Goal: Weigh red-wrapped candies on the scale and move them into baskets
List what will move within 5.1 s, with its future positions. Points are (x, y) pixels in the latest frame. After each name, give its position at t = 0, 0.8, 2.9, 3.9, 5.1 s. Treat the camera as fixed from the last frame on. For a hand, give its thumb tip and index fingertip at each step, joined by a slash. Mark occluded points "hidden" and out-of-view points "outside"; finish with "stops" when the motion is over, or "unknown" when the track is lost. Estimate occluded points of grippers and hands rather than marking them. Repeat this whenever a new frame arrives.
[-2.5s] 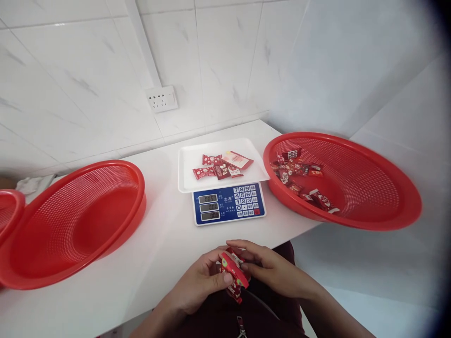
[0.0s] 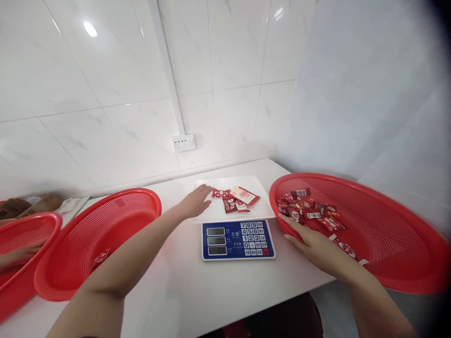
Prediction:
red polka-dot candy: (221, 193) (116, 238) hidden hidden hidden
handful of red candies: hidden hidden (290, 205) (245, 220) (254, 289)
left hand: (209, 200)/(214, 189) (195, 204)/(193, 191) unknown
right hand: (286, 232)/(279, 214) (287, 234)/(279, 216) (292, 204)/(292, 201) (230, 212)/(228, 208) (245, 287)/(238, 268)

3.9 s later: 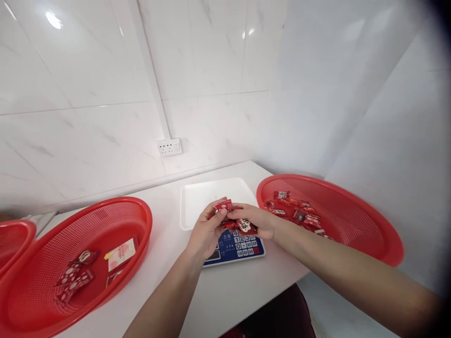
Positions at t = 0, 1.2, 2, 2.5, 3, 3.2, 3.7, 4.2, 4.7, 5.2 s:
handful of red candies: (238, 223) (245, 289) (273, 334) outside outside outside (246, 306) (244, 265) (241, 225) (218, 194)
red polka-dot candy: hidden (192, 283) (165, 279) (165, 279) (165, 279) (165, 279) (163, 271) (153, 276) (169, 251) (188, 220)
maroon candy with white lettering: hidden (170, 307) (170, 307) (170, 307) (170, 307) (170, 307) (172, 288) (161, 293) (169, 270) hidden
left hand: (228, 208)/(228, 200) (196, 277)/(197, 284) outside/(201, 327) unknown
right hand: (223, 216)/(220, 212) (242, 291)/(232, 273) (266, 335)/(250, 309) outside outside outside/(231, 332) (243, 308)/(230, 283) (244, 269)/(232, 258) (244, 220)/(237, 211) (216, 194)/(219, 180)

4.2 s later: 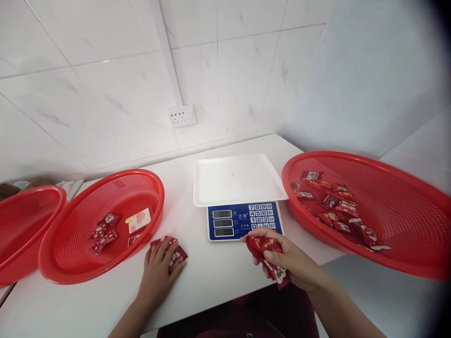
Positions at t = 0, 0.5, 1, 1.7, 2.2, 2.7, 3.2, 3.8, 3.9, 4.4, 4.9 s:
handful of red candies: (268, 257) (272, 216) (241, 172) (244, 174) (235, 180) (223, 197) (223, 197) hidden hidden hidden hidden
red polka-dot candy: (169, 242) (182, 225) (201, 198) (178, 192) (174, 192) (192, 196) (190, 199) (176, 196) stops
maroon candy with white lettering: (176, 256) (182, 242) hidden hidden hidden hidden hidden hidden hidden hidden hidden
dark red candy packet: (156, 245) hidden hidden (170, 181) (166, 180) (186, 183) (178, 183) (168, 182) stops
red candy with circle pattern: hidden hidden hidden hidden (231, 178) (215, 169) (209, 178) (224, 194) (224, 194) (221, 195) (225, 177)
left hand: (180, 260)/(177, 242) (191, 240)/(187, 239) (193, 180)/(196, 181) (167, 177)/(172, 177) (163, 177)/(168, 176) (184, 180)/(193, 175) (181, 181)/(182, 182) (168, 179)/(170, 178) stops
right hand: (262, 253)/(248, 239) (267, 203)/(257, 192) (232, 171)/(237, 154) (249, 168)/(244, 158) (234, 172)/(237, 165) (220, 169)/(225, 169) (220, 178)/(226, 178) (241, 187)/(236, 184) (244, 190)/(241, 184) (225, 193)/(223, 188) (244, 178)/(243, 176)

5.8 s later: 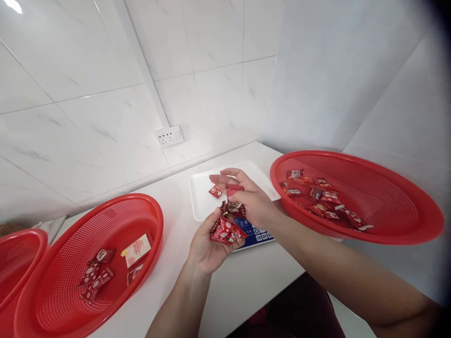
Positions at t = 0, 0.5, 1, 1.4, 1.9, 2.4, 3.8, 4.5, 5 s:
red polka-dot candy: (225, 232) (213, 224) (191, 214) (183, 213) (204, 215) (221, 218) (182, 217) (239, 226) (239, 218)
maroon candy with white lettering: (235, 209) (225, 198) (236, 198) stops
dark red candy packet: hidden hidden (182, 202) (172, 200) (194, 202) (215, 202) (168, 200) (220, 205) (213, 213)
left hand: (219, 206)/(226, 210) (207, 203)/(212, 202) (181, 199)/(185, 196) (168, 195)/(174, 195) (190, 197)/(197, 196) (219, 207)/(219, 201) (168, 197)/(176, 195) (222, 206)/(226, 213) (231, 216)/(217, 212)
right hand: (229, 200)/(222, 176) (225, 194)/(226, 195) (238, 188)/(237, 179) (267, 201)/(262, 193) (270, 206)/(265, 200) (231, 219)/(223, 206) (306, 196)/(298, 186) (240, 231)/(240, 228) (244, 224)/(250, 224)

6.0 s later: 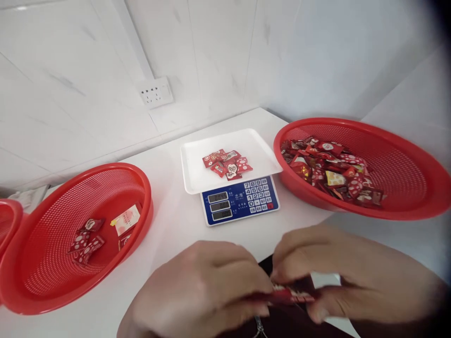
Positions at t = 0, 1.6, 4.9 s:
red plastic basket: (78, 238) (78, 238) outside
dark red candy packet: (289, 295) (211, 176) (214, 170)
left hand: (265, 300)/(270, 292) (181, 187)/(181, 189) outside/(37, 251)
right hand: (304, 317)/(274, 292) (213, 179)/(212, 179) unknown

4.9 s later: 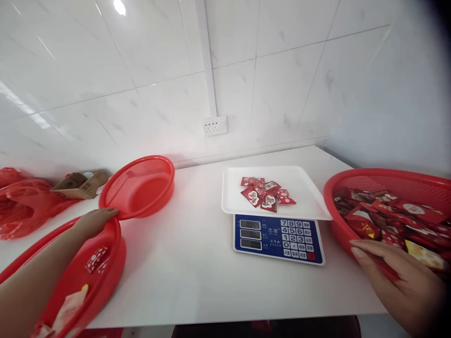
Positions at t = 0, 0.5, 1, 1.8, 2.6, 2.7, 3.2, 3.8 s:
red plastic basket: (62, 282) (52, 263) (71, 257) stops
red plastic basket: (138, 187) (138, 187) (163, 197) (164, 207) stops
small bunch of red candies: hidden hidden hidden (257, 192) (250, 182) (240, 178) (181, 195) hidden
left hand: (104, 215)/(122, 215) (109, 202)/(130, 196) (145, 188)/(148, 182) (250, 214)/(252, 183) (249, 189)/(253, 176) (241, 186)/(244, 174) (192, 189)/(191, 182) (262, 187)/(260, 183)

